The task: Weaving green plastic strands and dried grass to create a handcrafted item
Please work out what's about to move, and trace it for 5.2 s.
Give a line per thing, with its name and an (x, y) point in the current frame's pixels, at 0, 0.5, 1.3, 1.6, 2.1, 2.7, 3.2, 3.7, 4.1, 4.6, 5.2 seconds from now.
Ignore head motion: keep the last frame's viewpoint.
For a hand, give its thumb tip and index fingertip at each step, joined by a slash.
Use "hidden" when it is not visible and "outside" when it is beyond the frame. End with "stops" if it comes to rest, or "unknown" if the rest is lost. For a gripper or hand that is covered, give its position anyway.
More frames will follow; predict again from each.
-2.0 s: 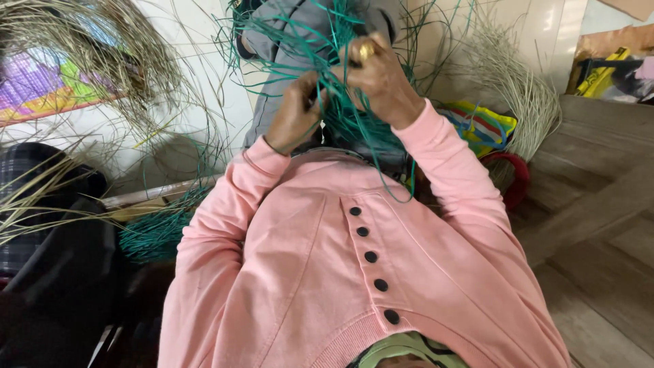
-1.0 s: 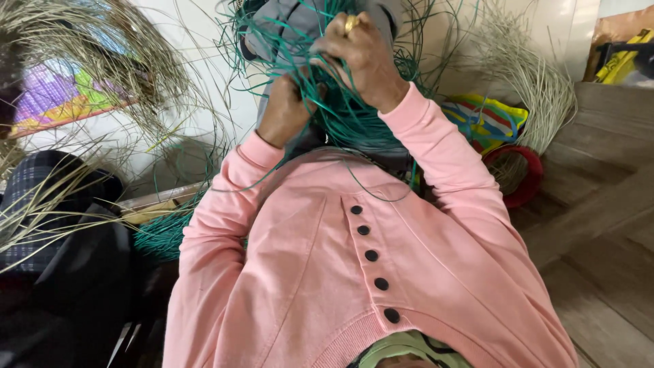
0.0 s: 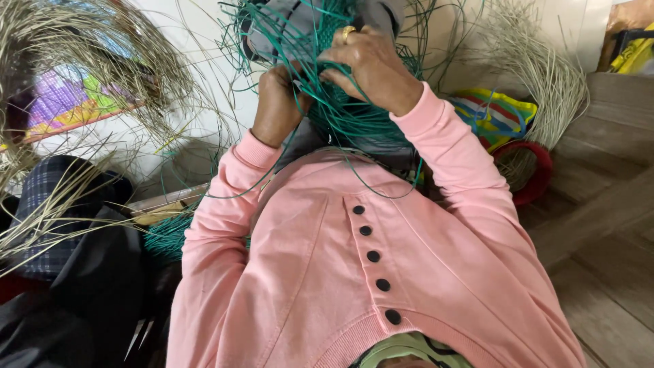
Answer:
green woven piece with loose plastic strands: (323, 55) (321, 57) (318, 46) (320, 47) (318, 48) (326, 47) (329, 28) (355, 35) (351, 39) (332, 40) (360, 35)
left hand: (311, 88)/(311, 84) (320, 88)/(317, 86) (314, 94)/(314, 78) (317, 99)/(313, 84) (328, 89)/(326, 84) (313, 74)/(311, 71) (328, 87)/(335, 78) (330, 80)/(332, 73) (331, 50)/(329, 44) (311, 55)/(303, 53) (312, 43)/(299, 46)
right hand: (325, 75)/(323, 61) (323, 58)/(322, 48) (319, 43)/(326, 47) (338, 75)/(333, 65) (320, 30)/(331, 34) (351, 131)/(332, 87) (297, 83)/(318, 55) (308, 114)/(316, 63) (308, 107)/(313, 77) (305, 114)/(309, 89) (452, 151)/(446, 139)

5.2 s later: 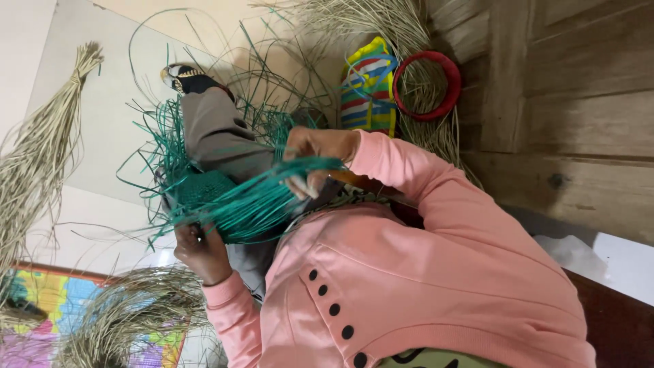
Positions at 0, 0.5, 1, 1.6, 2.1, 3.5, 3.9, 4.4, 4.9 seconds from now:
left hand: (206, 208)/(201, 220) (204, 207)/(200, 216) (200, 214)/(192, 214) (196, 219)/(190, 216) (188, 212)/(182, 209) (181, 242)/(200, 227) (194, 238)/(195, 229) (200, 240)/(201, 236) (194, 246)/(197, 245)
right hand: (315, 198)/(307, 192) (350, 135)/(314, 105) (409, 115)/(390, 80) (488, 72)/(480, 45) (386, 100)/(373, 97) (243, 173)/(237, 147) (232, 209)/(230, 191) (228, 205)/(242, 190) (230, 201)/(246, 188)

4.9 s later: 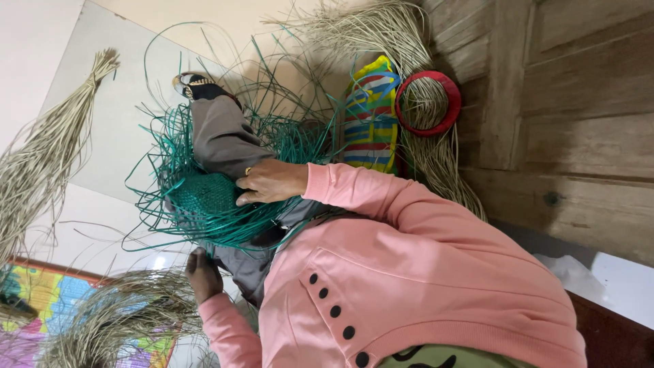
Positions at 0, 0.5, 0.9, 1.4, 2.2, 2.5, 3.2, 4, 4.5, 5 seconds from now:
green woven piece with loose plastic strands: (207, 197) (210, 197) (209, 200) (208, 198) (208, 200) (208, 199) (209, 195) (208, 193) (221, 192) (220, 194)
left hand: (200, 248)/(202, 248) (212, 241)/(213, 244) (210, 239)/(208, 230) (205, 256)/(212, 252) (204, 220)/(212, 229) (211, 225)/(213, 228) (224, 216)/(223, 220) (225, 217)/(214, 219) (226, 199)/(226, 212) (208, 232)/(210, 251)
right hand: (238, 203)/(253, 191) (240, 203)/(256, 190) (239, 204)/(255, 191) (240, 203)/(252, 191) (237, 223)/(261, 219) (244, 222)/(265, 220) (230, 216)/(232, 212) (228, 217)/(212, 210) (206, 251)/(203, 240) (201, 264)/(191, 250)

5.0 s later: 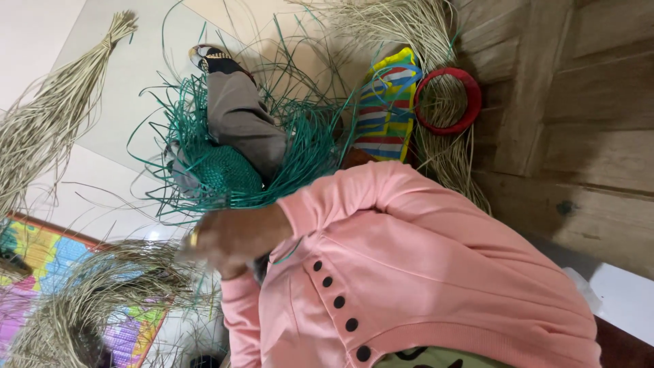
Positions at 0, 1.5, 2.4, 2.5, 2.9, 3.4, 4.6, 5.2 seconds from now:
green woven piece with loose plastic strands: (223, 176) (217, 174) (236, 189) (231, 190) (228, 183) (220, 186) (221, 185) (224, 181)
left hand: (208, 214)/(208, 233) (232, 219)/(240, 226) (244, 212)/(248, 213) (243, 211)/(247, 215) (246, 208)/(252, 211) (241, 216)/(236, 213) (246, 209)/(244, 209) (244, 208)/(250, 207)
right hand: (201, 247)/(191, 232) (254, 204)/(220, 192) (243, 205)/(201, 185) (245, 203)/(217, 187) (251, 204)/(230, 207) (238, 212)/(233, 207) (236, 213)/(235, 208) (259, 213)/(247, 215)

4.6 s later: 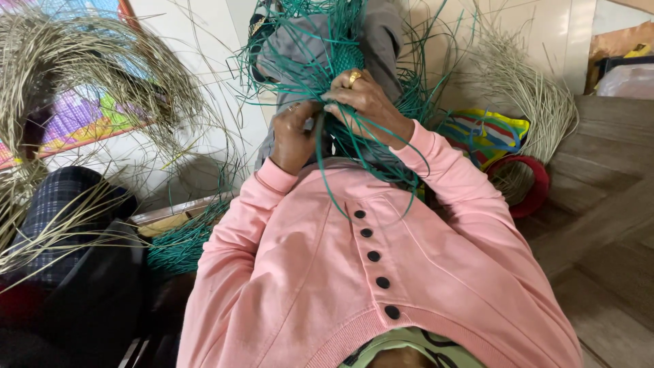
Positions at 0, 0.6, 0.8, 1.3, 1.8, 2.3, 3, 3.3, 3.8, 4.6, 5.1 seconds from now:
left hand: (323, 112)/(323, 112) (322, 111)/(325, 115) (328, 112)/(330, 108) (324, 110)/(325, 113) (334, 110)/(329, 108) (331, 106)/(327, 113) (326, 104)/(332, 99) (330, 112)/(325, 99) (323, 108)/(319, 107) (327, 108)/(323, 103) (327, 102)/(326, 104)
right hand: (326, 107)/(325, 103) (340, 127)/(330, 118) (338, 105)/(326, 101) (338, 116)/(337, 110) (325, 92)/(326, 85) (346, 112)/(346, 113) (351, 117)/(341, 110) (343, 92)/(333, 87) (345, 104)/(345, 107) (339, 94)/(336, 90) (338, 91)/(340, 90)

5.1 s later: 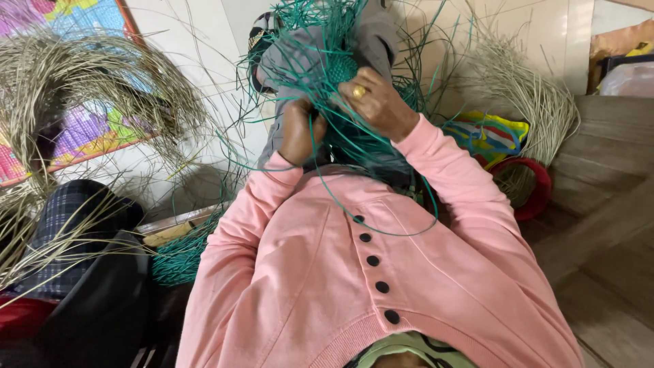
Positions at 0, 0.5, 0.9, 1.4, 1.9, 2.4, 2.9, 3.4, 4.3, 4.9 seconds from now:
green woven piece with loose plastic strands: (333, 78) (326, 84) (328, 79) (330, 82) (335, 73) (334, 77) (344, 75) (346, 71) (334, 78) (330, 88)
left hand: (324, 110)/(324, 112) (327, 111)/(322, 105) (328, 110)/(318, 92) (334, 109)/(315, 91) (325, 102)/(323, 92) (330, 101)/(329, 95) (344, 105)/(338, 97) (351, 101)/(346, 91) (347, 92)/(335, 79) (338, 94)/(328, 85)
right hand: (335, 99)/(336, 98) (334, 99)/(325, 85) (338, 96)/(322, 84) (350, 97)/(327, 69) (414, 101)/(444, 110) (370, 96)/(360, 75) (354, 93)/(347, 85) (352, 84)/(345, 79) (323, 143)/(328, 101) (437, 118)/(432, 105)

